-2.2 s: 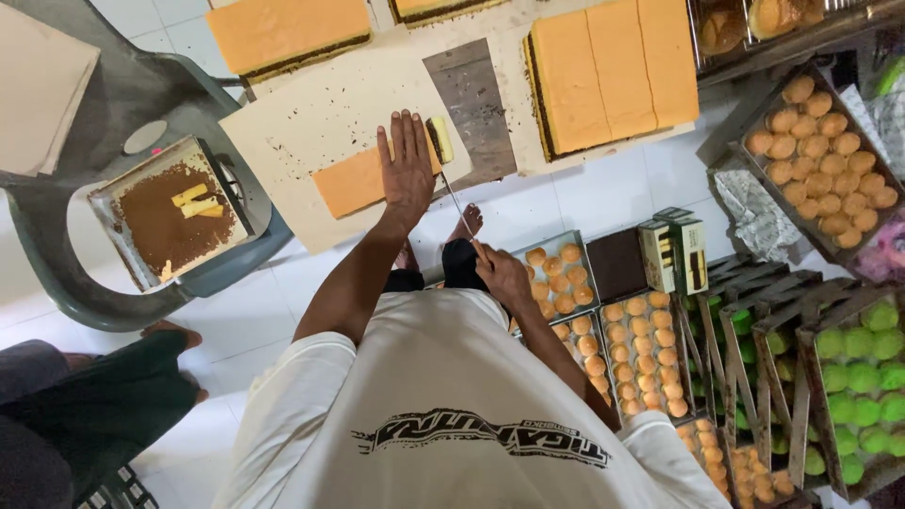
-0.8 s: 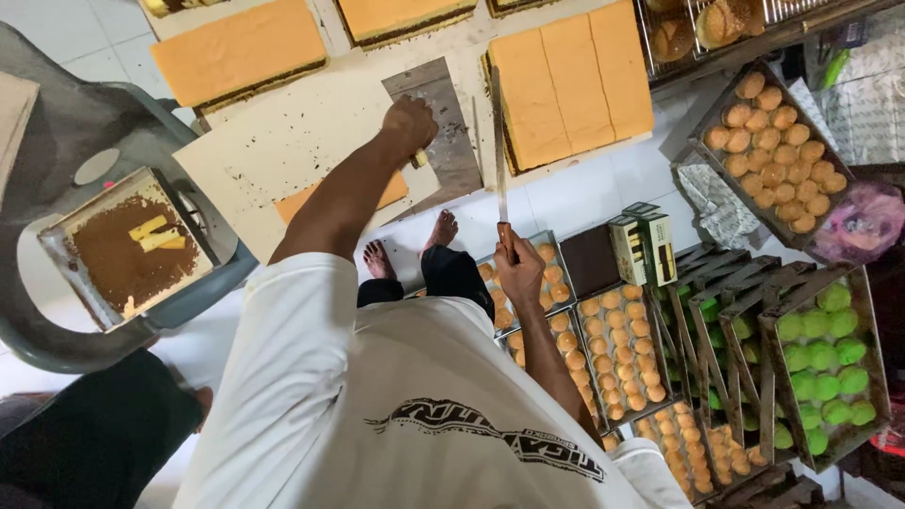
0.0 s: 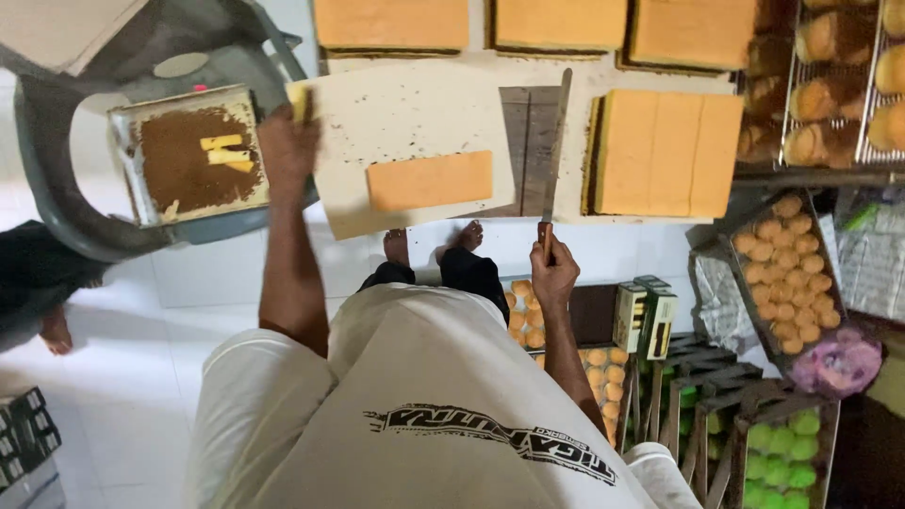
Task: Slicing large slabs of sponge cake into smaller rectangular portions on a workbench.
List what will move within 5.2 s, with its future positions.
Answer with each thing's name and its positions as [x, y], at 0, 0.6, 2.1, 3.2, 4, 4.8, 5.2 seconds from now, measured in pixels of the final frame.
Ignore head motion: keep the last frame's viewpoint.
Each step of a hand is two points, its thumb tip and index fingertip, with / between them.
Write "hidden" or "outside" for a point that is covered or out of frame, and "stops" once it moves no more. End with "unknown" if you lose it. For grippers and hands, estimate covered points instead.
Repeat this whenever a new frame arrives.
long knife with wooden handle: [556, 163] [531, 140] [194, 268] [146, 243] [299, 249] [505, 149] [450, 193]
thin cake trimming: [300, 103] [210, 186] [139, 237] [151, 223] [134, 220] [199, 203] [199, 203]
square metal baking tray with crumbs: [191, 157] [191, 157] [103, 229] [128, 220] [109, 210] [178, 196] [181, 196]
left hand: [314, 123]/[303, 116] [204, 199]/[202, 227] [196, 281]/[189, 271] [196, 274]/[194, 264] [184, 254]/[187, 250] [239, 225]/[255, 228] [283, 253]/[244, 239]
right hand: [538, 245]/[547, 228] [518, 231]/[522, 218] [295, 269]/[283, 254] [241, 258]/[252, 266] [370, 282]/[373, 287] [469, 255]/[478, 239] [454, 286]/[467, 250]

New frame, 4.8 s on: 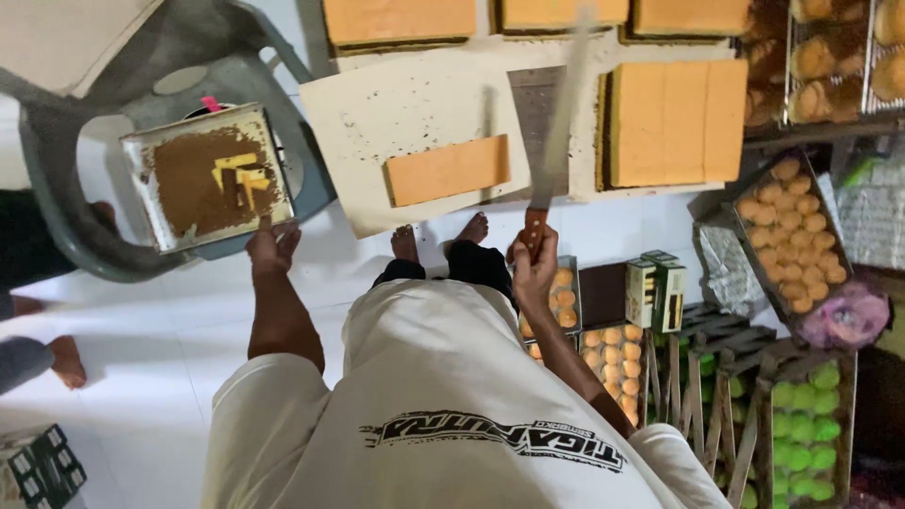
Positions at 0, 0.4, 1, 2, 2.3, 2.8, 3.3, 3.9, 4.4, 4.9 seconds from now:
long knife with wooden handle: [557, 134] [494, 178] [475, 206] [470, 202] stops
thin cake trimming: [229, 185] [253, 177] stops
square metal baking tray with crumbs: [209, 177] [238, 169] stops
left hand: [264, 210]/[278, 214] [320, 236]/[284, 220] [461, 213]/[456, 140] [446, 186]/[450, 136] [448, 183]/[451, 135] [449, 183]/[451, 136] [449, 184]/[451, 135] [447, 188]/[449, 135] [449, 180]/[447, 123] [448, 167]/[444, 118]
right hand: [516, 238]/[524, 223] [496, 270]/[509, 235] [484, 287]/[494, 254] [481, 282]/[490, 251] [479, 284]/[488, 250] [483, 283]/[489, 251] [483, 282]/[491, 250] [483, 283]/[491, 249] [482, 282]/[490, 249] [482, 272]/[489, 245]

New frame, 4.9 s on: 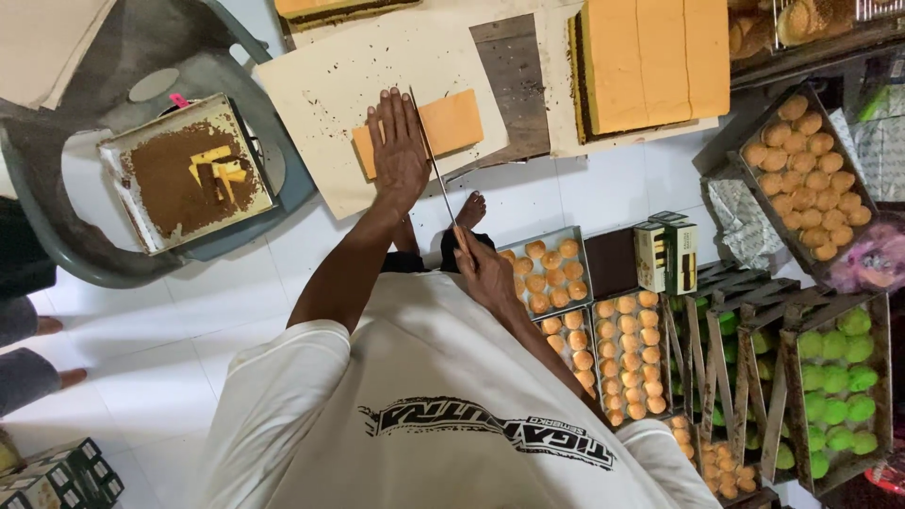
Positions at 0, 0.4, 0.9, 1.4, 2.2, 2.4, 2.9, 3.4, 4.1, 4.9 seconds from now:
long knife with wooden handle: [438, 175] [444, 183] [444, 188] [440, 177] [457, 212] [466, 173] [490, 70] [492, 67] [520, 141] [529, 129]
orange-topped sponge cake block: [419, 134] [419, 134] [419, 134] [419, 134] [419, 134] [419, 134] [449, 131] [454, 141] [461, 127] [451, 126]
left hand: [416, 147]/[403, 95] [414, 143]/[404, 94] [413, 149]/[405, 95] [405, 142]/[402, 93] [394, 158]/[403, 86] [360, 141]/[315, 83] [300, 133]/[290, 129] [300, 114]/[293, 113] [479, 182]/[469, 94] [447, 126]/[478, 71]
right hand: [458, 253]/[464, 224] [463, 257]/[468, 228] [462, 253]/[465, 226] [455, 237]/[454, 214] [492, 299]/[495, 279] [512, 296]/[520, 291] [498, 136]/[509, 127] [495, 155]/[507, 148] [503, 219]/[509, 220] [512, 219]/[517, 223]

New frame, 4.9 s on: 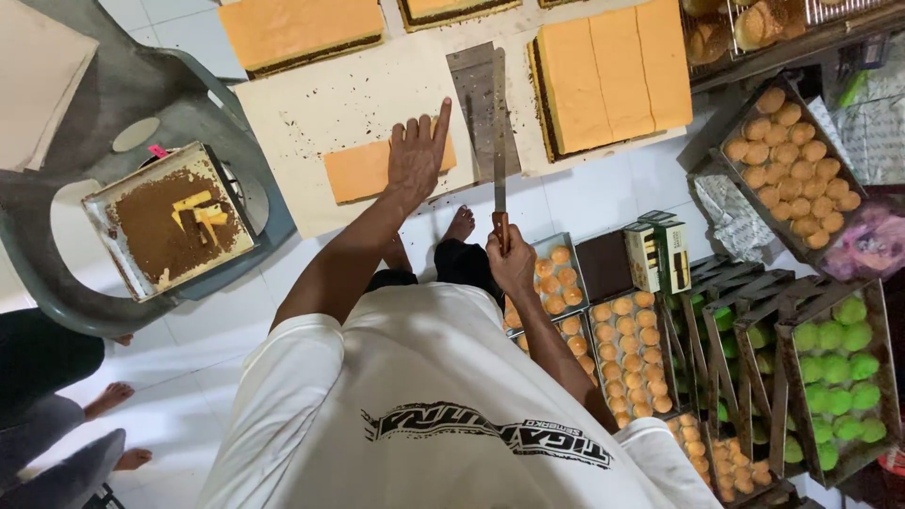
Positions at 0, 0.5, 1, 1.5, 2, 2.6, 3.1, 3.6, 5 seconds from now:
long knife with wooden handle: [499, 148] [488, 144] [481, 141] [476, 145] [452, 166] [454, 175] [454, 174] [439, 143] [436, 149]
orange-topped sponge cake block: [423, 153] [413, 121] [413, 121] [413, 121] [413, 121] [413, 121] [409, 120] [399, 121] [398, 121]
orange-topped square sponge cake piece: [358, 173] [358, 173] [356, 169] [313, 127] [317, 121] stops
left hand: [421, 153]/[444, 99] [431, 183]/[391, 82] [361, 180]/[368, 123] [390, 164]/[341, 73] [446, 179]/[422, 106] [441, 170]/[420, 105] [438, 144]/[407, 74] [426, 138]/[403, 78] [412, 127]/[404, 81]
right hand: [492, 235]/[498, 238] [484, 236]/[489, 232] [482, 236]/[485, 235] [484, 237]/[486, 226] [477, 247]/[478, 219] [480, 253]/[480, 225] [478, 250]/[479, 222] [465, 219]/[467, 195] [458, 205]/[461, 194]

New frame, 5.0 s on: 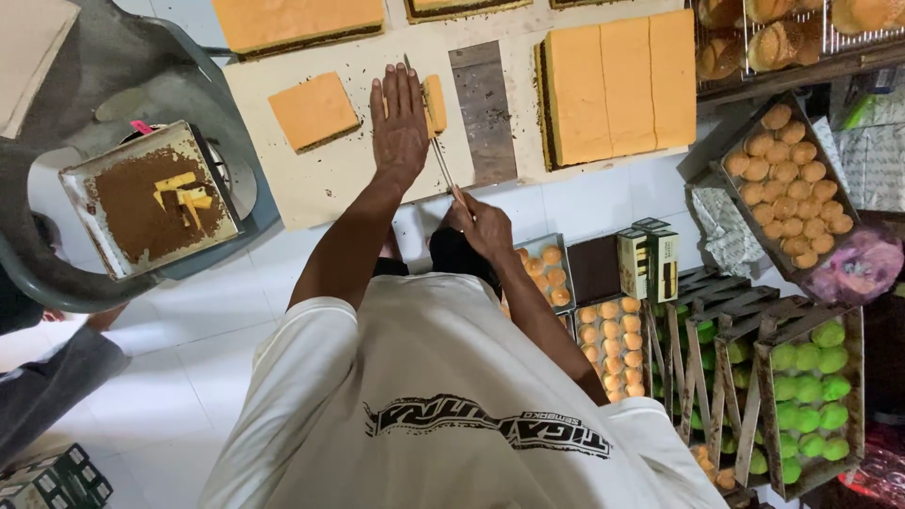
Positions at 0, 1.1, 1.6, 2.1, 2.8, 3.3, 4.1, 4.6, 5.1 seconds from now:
long knife with wooden handle: [437, 144] [446, 174] [432, 171] [431, 173] [433, 173] [427, 158] [411, 129] [414, 140] [417, 151]
yellow and brown layered cake slice: [436, 105] [457, 102] stops
left hand: [415, 120]/[409, 72] [421, 173]/[393, 102] [416, 172]/[393, 105] [413, 167]/[397, 104] [413, 146]/[390, 80] [400, 120]/[387, 77] [397, 126]/[386, 82] stops
right hand: [457, 204]/[459, 192] [471, 252]/[473, 231] [457, 246]/[459, 222] [456, 248]/[459, 222] [455, 250]/[458, 224] [452, 234]/[455, 210] [439, 198]/[438, 178] [437, 201]/[434, 180] [439, 212]/[440, 197]

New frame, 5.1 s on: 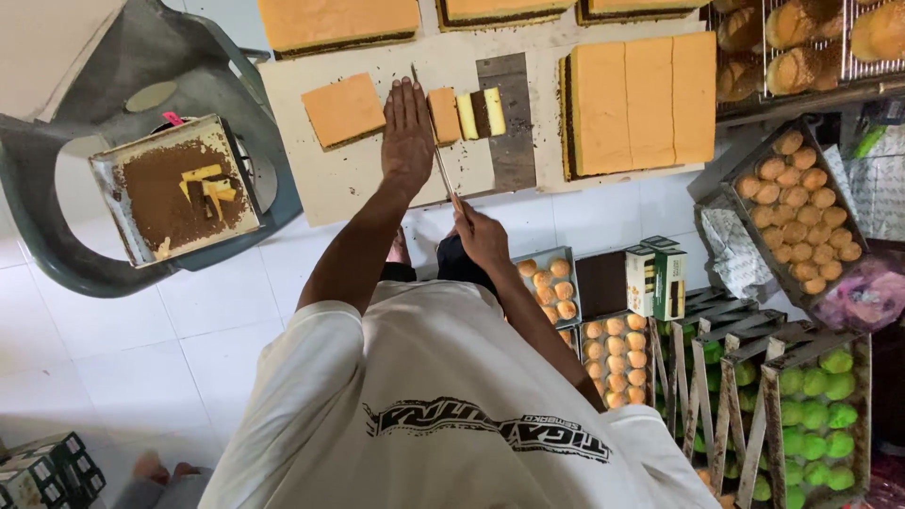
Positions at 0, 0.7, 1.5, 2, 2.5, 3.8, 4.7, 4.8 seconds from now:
long knife with wooden handle: [438, 153] [455, 197] [465, 165] [464, 165] [462, 163] [459, 142] [451, 125] [458, 149]
orange-topped sponge cake block: [410, 122] [410, 119] [425, 113] stops
left hand: [417, 133]/[412, 86] [416, 128]/[411, 80] [435, 144]/[436, 94] [436, 150]/[433, 94] [437, 150]/[426, 88] [436, 123]/[431, 77] stops
right hand: [456, 214]/[457, 199] [481, 276]/[481, 256] [485, 241]/[487, 218] [484, 241]/[487, 218] [484, 239]/[486, 218] [481, 218]/[484, 196] [473, 197]/[474, 173] [477, 220]/[480, 198]

